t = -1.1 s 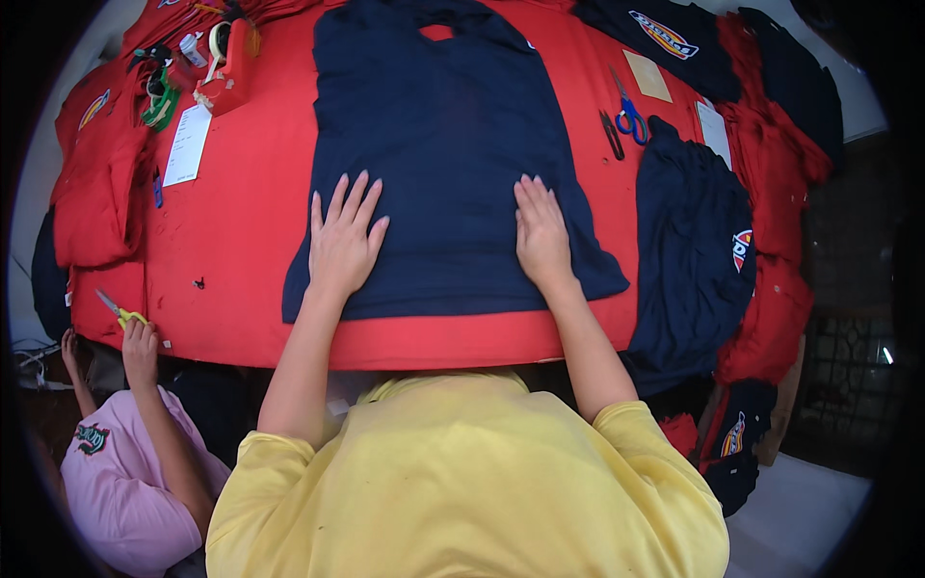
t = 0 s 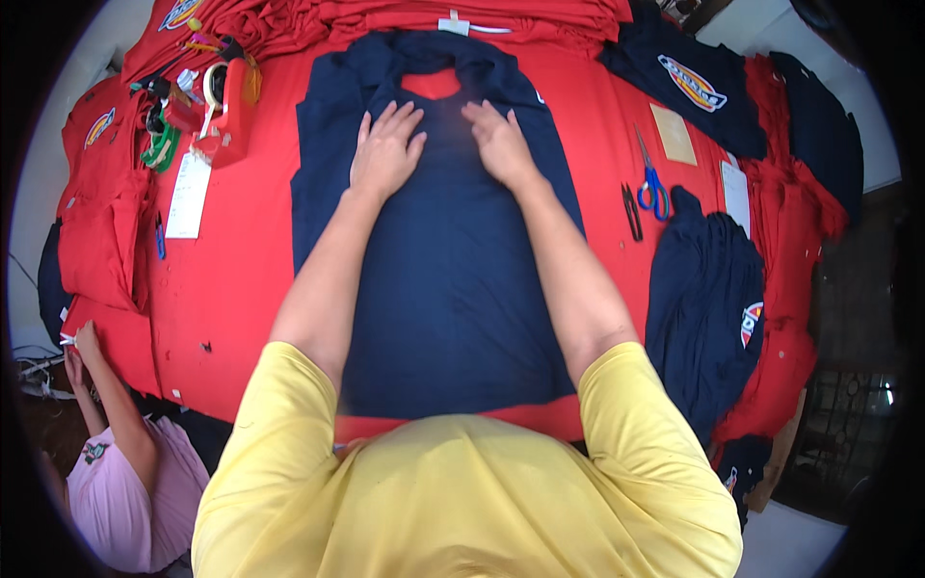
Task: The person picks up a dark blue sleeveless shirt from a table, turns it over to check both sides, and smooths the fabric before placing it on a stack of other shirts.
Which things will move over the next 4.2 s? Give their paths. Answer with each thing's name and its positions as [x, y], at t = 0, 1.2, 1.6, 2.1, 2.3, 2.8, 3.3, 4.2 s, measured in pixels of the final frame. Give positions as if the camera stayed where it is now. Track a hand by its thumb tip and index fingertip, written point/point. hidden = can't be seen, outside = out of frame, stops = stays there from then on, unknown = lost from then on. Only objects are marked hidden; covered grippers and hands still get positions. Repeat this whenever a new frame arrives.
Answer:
dark blue sleeveless shirt: [441, 231] [495, 79] [439, 302] [295, 173] [430, 298] [446, 235] [399, 313] [436, 291]

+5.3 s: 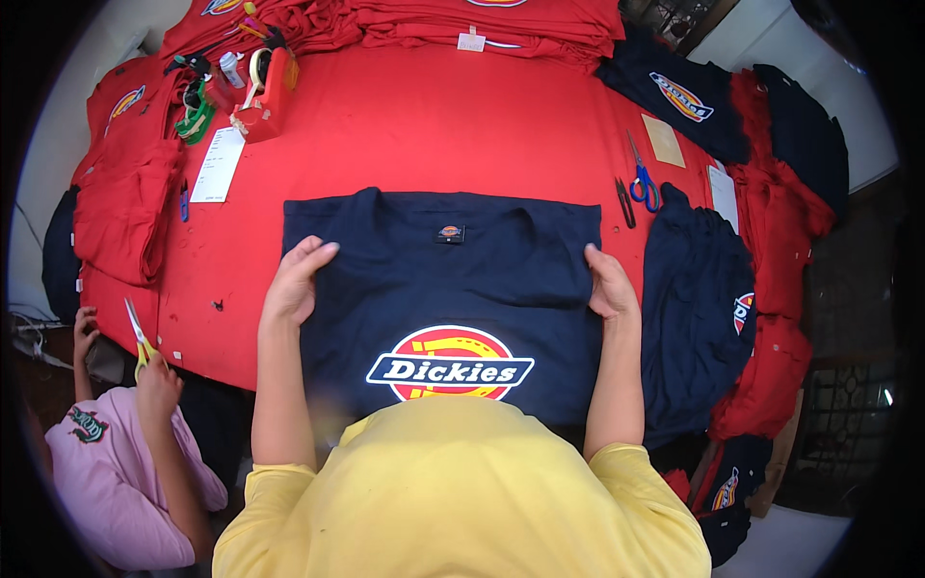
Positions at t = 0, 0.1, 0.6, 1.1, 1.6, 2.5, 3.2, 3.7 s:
left hand: [332, 243]/[342, 245] [323, 243]/[356, 242] [315, 188]/[344, 186] [299, 163]/[352, 168] [320, 168]/[353, 171] [344, 176]/[371, 185] [489, 392]/[502, 343] [453, 293]/[429, 252]
right hand: [588, 244]/[563, 246] [602, 235]/[561, 238] [602, 193]/[550, 192] [608, 168]/[547, 173] [589, 161]/[533, 174] [567, 191]/[535, 192] [504, 402]/[453, 320] [494, 306]/[462, 292]

